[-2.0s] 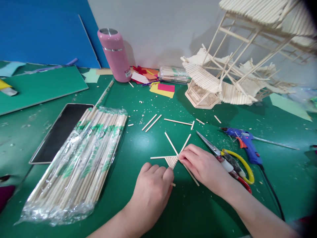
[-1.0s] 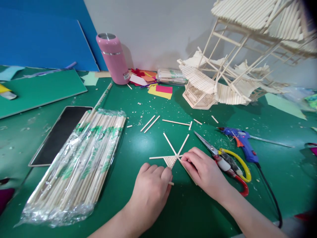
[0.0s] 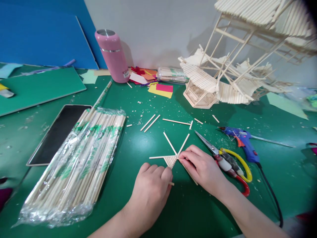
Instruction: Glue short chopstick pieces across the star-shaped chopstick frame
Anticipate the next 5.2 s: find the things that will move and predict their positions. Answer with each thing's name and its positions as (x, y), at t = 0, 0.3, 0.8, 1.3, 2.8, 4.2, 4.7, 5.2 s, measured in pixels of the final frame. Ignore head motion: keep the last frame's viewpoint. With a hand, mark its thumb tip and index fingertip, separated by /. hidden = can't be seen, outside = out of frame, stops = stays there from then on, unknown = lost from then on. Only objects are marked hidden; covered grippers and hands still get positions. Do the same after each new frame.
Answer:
blue hot glue gun: (242, 139) (242, 139) (242, 139) (242, 139) (247, 139) (225, 165) (220, 164) (218, 165)
short cut chopstick length: (171, 184) (172, 183) (171, 184) (172, 183) (174, 185) (150, 179) stops
tiny chopstick piece: (178, 157) (178, 157) (178, 158) (178, 157) (179, 171) hidden hidden hidden
left hand: (168, 176)/(170, 180) (168, 176)/(169, 180) (168, 175)/(169, 180) (168, 176)/(169, 181) (167, 172)/(166, 180) (175, 177)/(178, 174) (176, 177)/(178, 176) (177, 178)/(180, 177)
right hand: (183, 160)/(179, 161) (184, 160)/(179, 161) (185, 161)/(178, 160) (183, 160)/(179, 161) (246, 150)/(247, 145) (223, 184)/(214, 166) (218, 182)/(211, 169) (218, 182)/(210, 168)

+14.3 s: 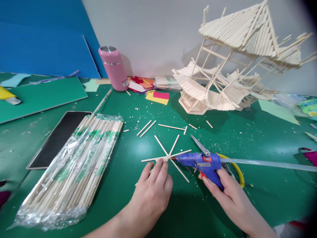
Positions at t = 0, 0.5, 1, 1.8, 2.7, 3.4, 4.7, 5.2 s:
blue hot glue gun: (205, 163) (205, 163) (205, 164) (204, 164) (204, 165) (206, 164) (231, 148) (231, 150)
left hand: (167, 184)/(169, 177) (167, 185)/(169, 177) (167, 186)/(169, 177) (167, 186)/(169, 178) (167, 185)/(169, 177) (167, 186)/(169, 178) (168, 176)/(172, 179) (183, 200)/(181, 202)
right hand: (206, 179)/(201, 170) (205, 180)/(200, 169) (206, 180)/(201, 167) (205, 179)/(199, 169) (205, 180)/(200, 167) (207, 181)/(202, 168) (234, 158)/(239, 151) (183, 200)/(179, 202)

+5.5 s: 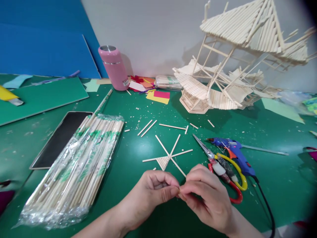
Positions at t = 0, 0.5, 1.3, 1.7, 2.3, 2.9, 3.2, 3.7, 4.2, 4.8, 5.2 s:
tiny chopstick piece: (178, 192) (176, 181) (169, 160) stops
left hand: (180, 191)/(180, 192) (177, 179)/(175, 187) (175, 191)/(175, 197) stops
right hand: (184, 195)/(181, 196) (181, 185)/(178, 187) (174, 161)/(170, 162) stops

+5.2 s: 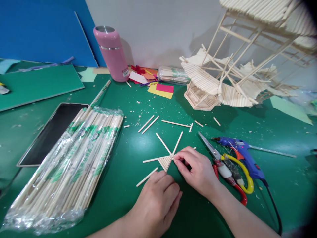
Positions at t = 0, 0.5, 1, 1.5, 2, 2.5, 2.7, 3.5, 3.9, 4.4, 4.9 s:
left hand: (177, 192)/(179, 197) (174, 178)/(178, 178) (173, 161)/(172, 158) (172, 161)/(173, 156) (171, 161)/(172, 161) stops
right hand: (178, 160)/(175, 161) (185, 161)/(183, 163) (183, 164)/(185, 167) (182, 163)/(178, 162) (178, 160)/(175, 161) (177, 160)/(174, 161) (177, 159)/(174, 160) (179, 161)/(176, 162) (178, 160)/(175, 162) (178, 162)/(175, 160) (179, 162)/(177, 161)

